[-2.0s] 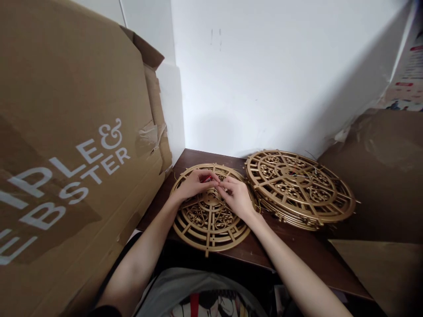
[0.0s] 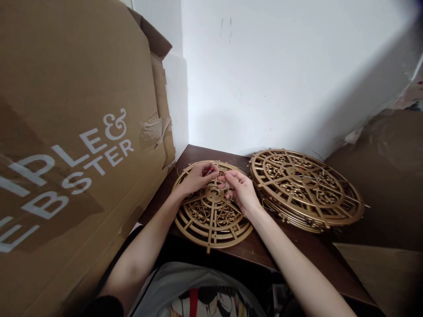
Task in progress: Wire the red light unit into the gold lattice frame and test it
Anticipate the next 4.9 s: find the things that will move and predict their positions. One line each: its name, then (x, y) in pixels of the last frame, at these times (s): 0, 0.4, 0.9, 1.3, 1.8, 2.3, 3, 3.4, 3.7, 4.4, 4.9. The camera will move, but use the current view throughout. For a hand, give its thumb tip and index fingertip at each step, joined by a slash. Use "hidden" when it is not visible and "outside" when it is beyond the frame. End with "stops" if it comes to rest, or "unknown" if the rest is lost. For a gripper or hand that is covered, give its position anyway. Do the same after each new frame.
red cylindrical battery: (207, 172) (206, 172) (207, 180) (207, 178) (208, 174) stops
left hand: (221, 173)/(218, 175) (222, 174)/(219, 177) (220, 172)/(223, 166) (224, 178)/(222, 172) (224, 179)/(224, 172) (224, 180)/(224, 174) stops

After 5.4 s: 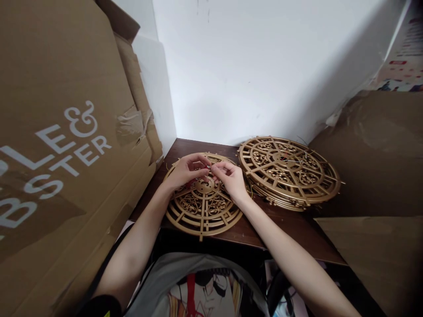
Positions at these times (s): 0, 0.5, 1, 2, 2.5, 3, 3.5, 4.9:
red cylindrical battery: (195, 167) (190, 180) (193, 177) (195, 172) (197, 173) stops
left hand: (211, 173)/(210, 166) (209, 168)/(207, 163) (201, 158)/(198, 157) (197, 156)/(192, 158) (198, 157)/(193, 160) (198, 156)/(192, 160) stops
right hand: (211, 166)/(212, 170) (212, 167)/(214, 165) (211, 168)/(207, 166) (200, 185)/(201, 188) (199, 187)/(203, 188) (203, 183)/(204, 189) (205, 183)/(209, 190) (205, 181)/(210, 187)

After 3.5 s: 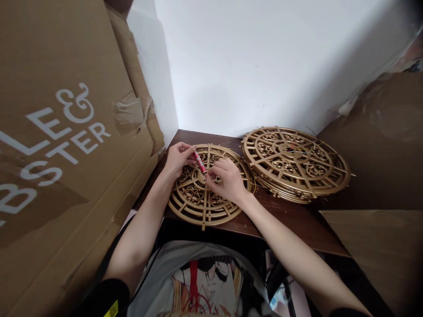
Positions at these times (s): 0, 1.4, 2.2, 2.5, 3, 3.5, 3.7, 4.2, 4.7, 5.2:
red cylindrical battery: (200, 162) (201, 161) (202, 165) (200, 168) (199, 170) (189, 166) (189, 165) (188, 164) (186, 162) (184, 171)
left hand: (199, 146)/(192, 150) (197, 147)/(191, 150) (202, 146)/(196, 149) (203, 147)/(198, 150) (205, 150)/(202, 151) (204, 149)/(203, 151) (205, 149)/(203, 151) (202, 146)/(200, 148) (198, 144)/(196, 143) (205, 156)/(205, 154)
right hand: (207, 174)/(211, 181) (207, 171)/(212, 178) (217, 160)/(212, 167) (214, 162)/(208, 167) (216, 157)/(213, 167) (217, 158)/(221, 152) (215, 161)/(226, 149) (208, 172)/(202, 172) (209, 165)/(206, 167) (212, 165)/(208, 162)

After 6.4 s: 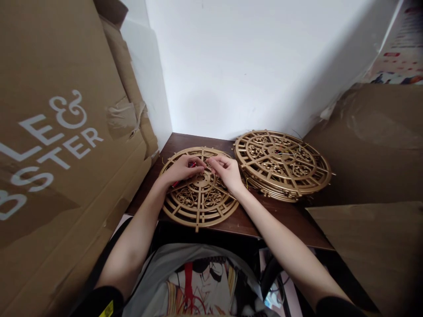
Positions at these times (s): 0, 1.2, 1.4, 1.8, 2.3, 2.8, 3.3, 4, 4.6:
left hand: (206, 169)/(206, 170) (205, 164)/(203, 163) (205, 165)/(203, 164) (203, 162)/(201, 161) (206, 164)/(204, 164) (206, 166)/(205, 165) (206, 165)/(204, 167) (207, 175)/(208, 175) (206, 170)/(205, 172)
right hand: (208, 160)/(206, 164) (208, 161)/(206, 168) (210, 160)/(209, 167) (211, 161)/(211, 170) (212, 161)/(211, 169) (212, 160)/(211, 169) (208, 166)/(204, 166) (212, 157)/(213, 159) (208, 160)/(210, 162)

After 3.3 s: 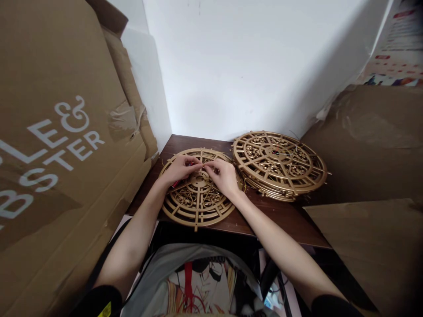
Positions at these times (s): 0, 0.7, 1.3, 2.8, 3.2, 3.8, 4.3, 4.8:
red cylindrical battery: (179, 180) hidden hidden (196, 153) (198, 170) stops
left hand: (205, 167)/(203, 169) (206, 176)/(206, 176) (205, 171)/(204, 173) (194, 147)/(189, 138) (202, 158)/(205, 146) (215, 155)/(213, 153) (213, 152)/(209, 154) (210, 150)/(206, 152)
right hand: (206, 167)/(202, 167) (210, 159)/(211, 160) (207, 161)/(208, 164) (216, 154)/(215, 158) (217, 153)/(217, 157) (214, 155)/(214, 158) (212, 155)/(214, 161) (211, 157)/(212, 161)

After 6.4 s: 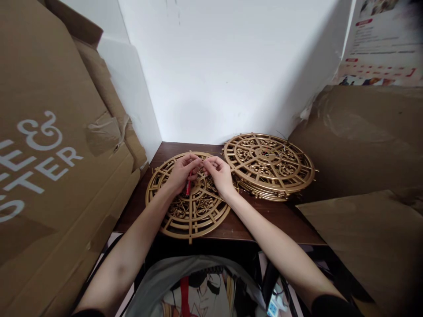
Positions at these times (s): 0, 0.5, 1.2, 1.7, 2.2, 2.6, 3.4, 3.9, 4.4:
red cylindrical battery: (189, 183) (189, 183) hidden hidden hidden (189, 174) (184, 166) stops
left hand: (204, 161)/(199, 163) (204, 163)/(201, 163) (202, 168)/(196, 164) (205, 172)/(200, 164) (205, 171)/(201, 167) (194, 156)/(187, 155) (185, 151)/(179, 153) stops
right hand: (203, 161)/(205, 164) (203, 161)/(205, 164) (202, 162)/(204, 164) (201, 164)/(203, 168) (201, 164)/(203, 168) (202, 164)/(200, 167) (189, 182)/(191, 188) (189, 183)/(195, 191) (191, 182)/(193, 188)

